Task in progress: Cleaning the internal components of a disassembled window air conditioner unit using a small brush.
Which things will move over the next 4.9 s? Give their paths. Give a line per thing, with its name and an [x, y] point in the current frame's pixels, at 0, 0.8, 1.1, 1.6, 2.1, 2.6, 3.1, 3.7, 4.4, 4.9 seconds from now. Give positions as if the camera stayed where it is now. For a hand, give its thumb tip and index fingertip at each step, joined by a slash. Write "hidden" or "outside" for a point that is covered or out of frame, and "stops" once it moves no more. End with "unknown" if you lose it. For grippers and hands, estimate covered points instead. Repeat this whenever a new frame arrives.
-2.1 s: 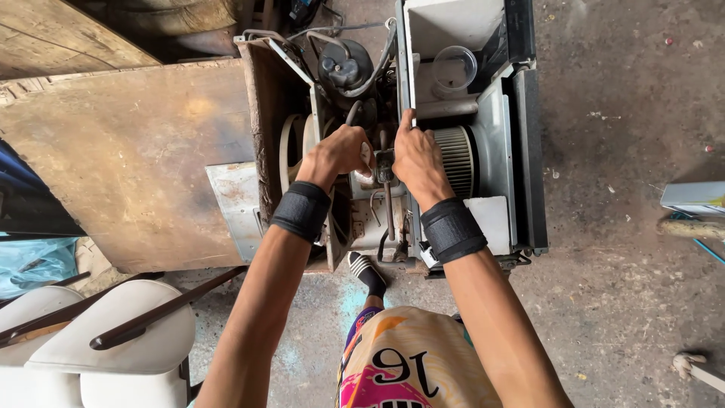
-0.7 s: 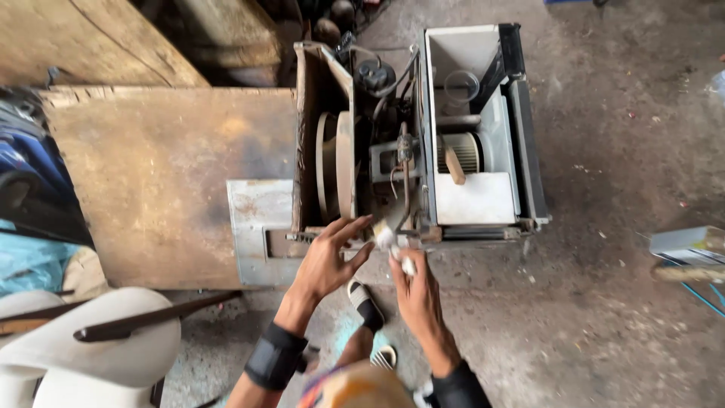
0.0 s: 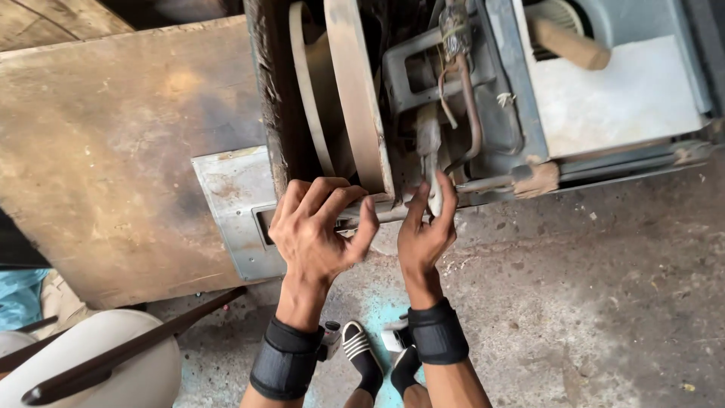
small white paintbrush: [431, 159] [424, 174] [419, 160] [424, 174] [422, 174] [437, 163] [441, 163] [443, 173] [442, 179] [432, 193]
left hand: [365, 196]/[360, 194] [371, 197]/[363, 193] [370, 201]/[362, 195] [369, 204]/[362, 201] [372, 209]/[363, 207] [371, 208]/[361, 203] [375, 213]/[363, 209] [376, 214]/[364, 208] [384, 213]/[369, 216] [383, 213]/[372, 219]
right hand: [423, 187]/[438, 171] [423, 186]/[431, 174] [421, 185]/[430, 176] [419, 191]/[425, 184] [415, 202]/[420, 192] [427, 182]/[435, 173] [413, 180]/[436, 169] [433, 202]/[440, 192] [434, 215]/[442, 204] [423, 222]/[428, 215]

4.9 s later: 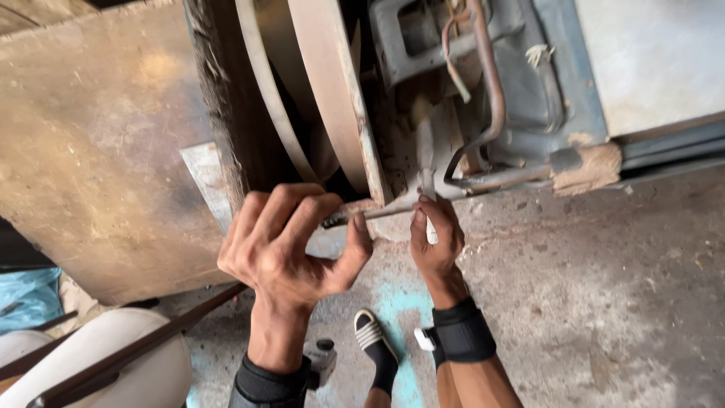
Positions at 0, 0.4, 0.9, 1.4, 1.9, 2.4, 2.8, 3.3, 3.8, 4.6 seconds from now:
small white paintbrush: [426, 168] [429, 153] [428, 161] [423, 153] [419, 145] [422, 135] [418, 160] [423, 164] [423, 198] outside
left hand: [349, 202]/[336, 210] [347, 202]/[334, 204] [352, 206]/[340, 209] [350, 203]/[336, 209] [349, 202]/[337, 210] [352, 206]/[338, 211] [352, 204]/[339, 210] [348, 203]/[335, 209] [353, 205]/[338, 206] [315, 198]/[305, 198]
right hand: [419, 203]/[423, 194] [421, 191]/[427, 183] [420, 185]/[426, 173] [422, 176]/[432, 163] [419, 169]/[433, 154] [421, 162]/[433, 147] [419, 180]/[429, 169] [421, 184]/[431, 174] [415, 219]/[425, 209] outside

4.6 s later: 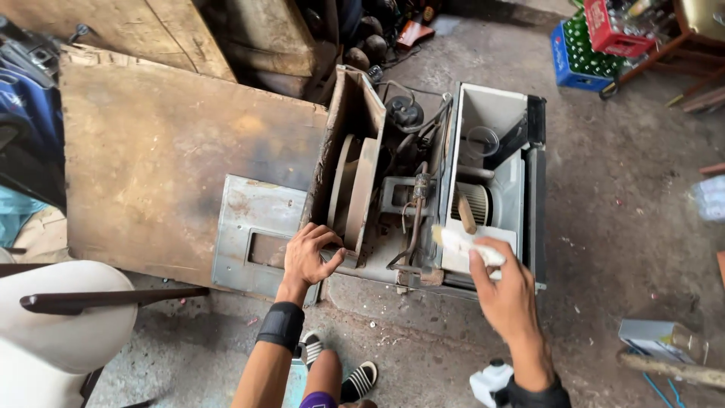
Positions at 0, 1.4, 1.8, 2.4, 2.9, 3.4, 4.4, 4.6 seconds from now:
small white paintbrush: [468, 245] [425, 169] [427, 172] [424, 176] [427, 183] [426, 185] [430, 176] [429, 184]
left hand: [345, 250]/[337, 246] [399, 135]/[401, 139] stops
right hand: [471, 256]/[477, 242] [429, 161]/[435, 163] [421, 167]/[425, 177] [420, 173]/[418, 183] [425, 178]/[430, 186] [423, 179]/[426, 192] [424, 170]/[428, 182] [425, 178]/[426, 187]

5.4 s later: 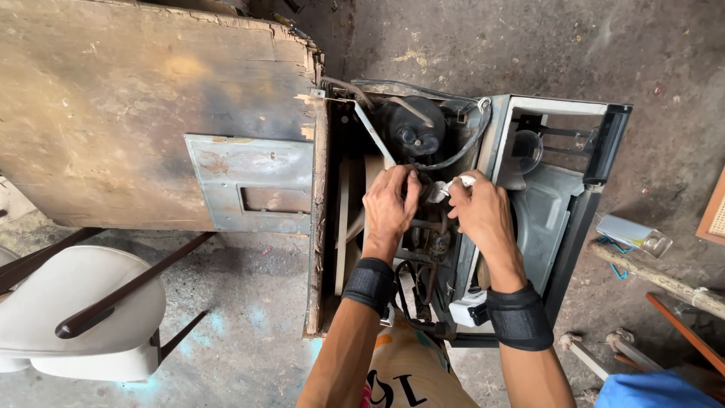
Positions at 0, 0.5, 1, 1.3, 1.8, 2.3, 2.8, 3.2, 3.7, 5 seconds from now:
small white paintbrush: [447, 188] [435, 200] [457, 200] [456, 195] [455, 197] [457, 198] [453, 198] [445, 184] [444, 190] [455, 196]
right hand: [453, 182]/[454, 182] [437, 194]/[441, 187] [461, 193]/[467, 191] [451, 192]/[458, 198] [447, 190]/[456, 194] [454, 188]/[463, 192] [446, 199]/[455, 201] [443, 194]/[456, 189] [444, 193]/[455, 185] [453, 185]/[461, 198]

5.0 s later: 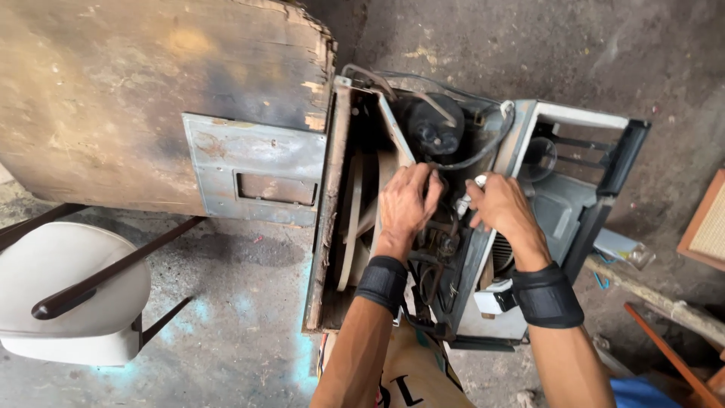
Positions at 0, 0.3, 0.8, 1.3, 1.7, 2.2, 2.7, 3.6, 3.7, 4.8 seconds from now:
small white paintbrush: [469, 195] [465, 188] [471, 188] [469, 196] [474, 200] [477, 188] [482, 184] [482, 193] [496, 190] [474, 168]
right hand: [468, 185]/[475, 198] [463, 181]/[467, 190] [464, 178]/[469, 191] [467, 188]/[479, 185] [478, 190]/[482, 194] [485, 195]/[490, 182] [485, 190]/[492, 177] [488, 192]/[494, 190] [508, 181]/[509, 184] [487, 164]/[485, 173]

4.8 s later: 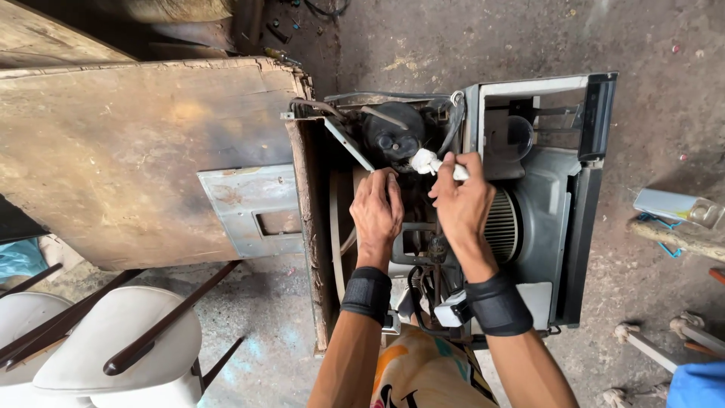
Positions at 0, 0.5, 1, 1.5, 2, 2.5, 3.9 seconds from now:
small white paintbrush: [434, 165] [457, 153] [466, 123] [456, 165] [419, 205] [429, 169] [439, 204]
right hand: [444, 159]/[448, 168] [467, 156]/[468, 146] [468, 124]/[475, 117] [454, 142]/[464, 147] [418, 209]/[431, 192] [425, 174]/[441, 165] [429, 203]/[443, 187]

